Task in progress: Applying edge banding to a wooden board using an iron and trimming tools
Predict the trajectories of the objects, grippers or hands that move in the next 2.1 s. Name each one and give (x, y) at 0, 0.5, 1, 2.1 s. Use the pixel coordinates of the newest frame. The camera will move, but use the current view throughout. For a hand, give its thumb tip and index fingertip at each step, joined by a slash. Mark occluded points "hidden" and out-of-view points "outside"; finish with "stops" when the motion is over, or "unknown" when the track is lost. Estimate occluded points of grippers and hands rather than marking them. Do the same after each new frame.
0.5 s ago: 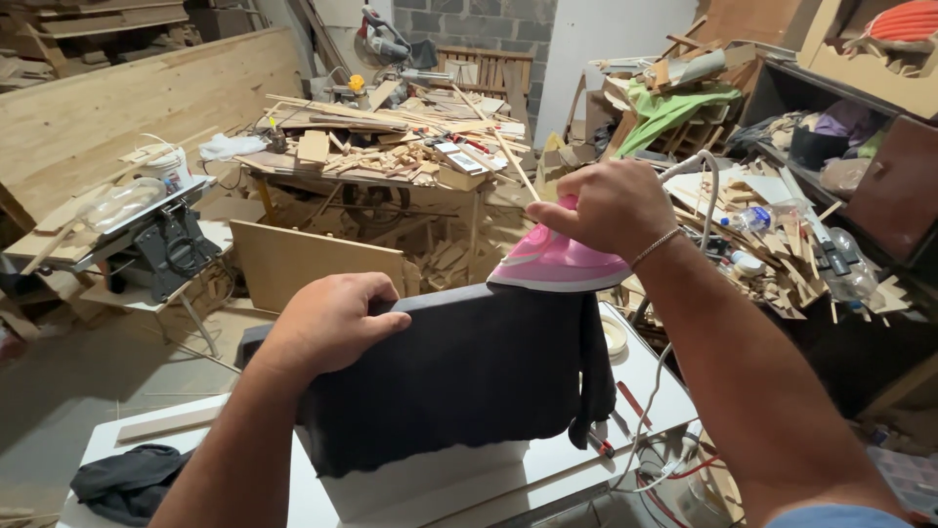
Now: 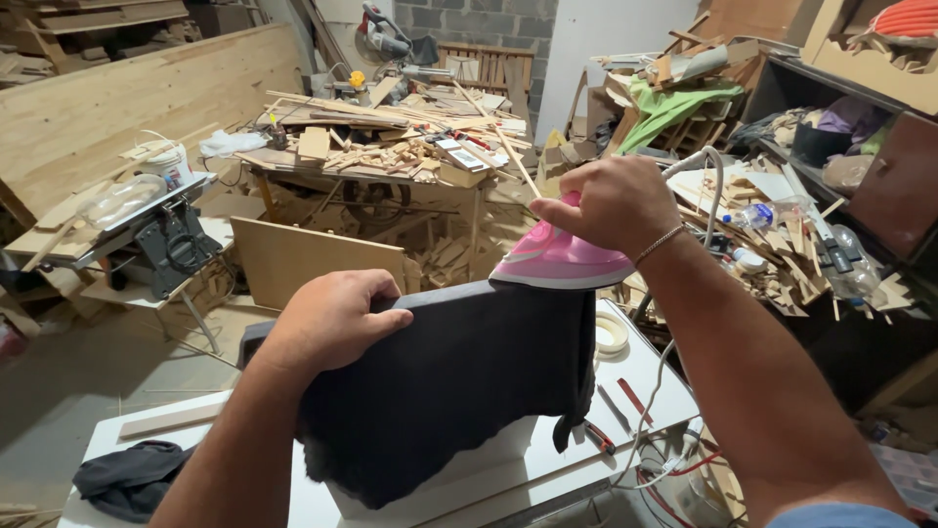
pink clothes iron: (566, 252) (566, 253) (566, 251) (527, 256)
right hand: (537, 208)/(571, 211) (539, 207)/(573, 210) (537, 208)/(572, 209) (493, 210)/(530, 213)

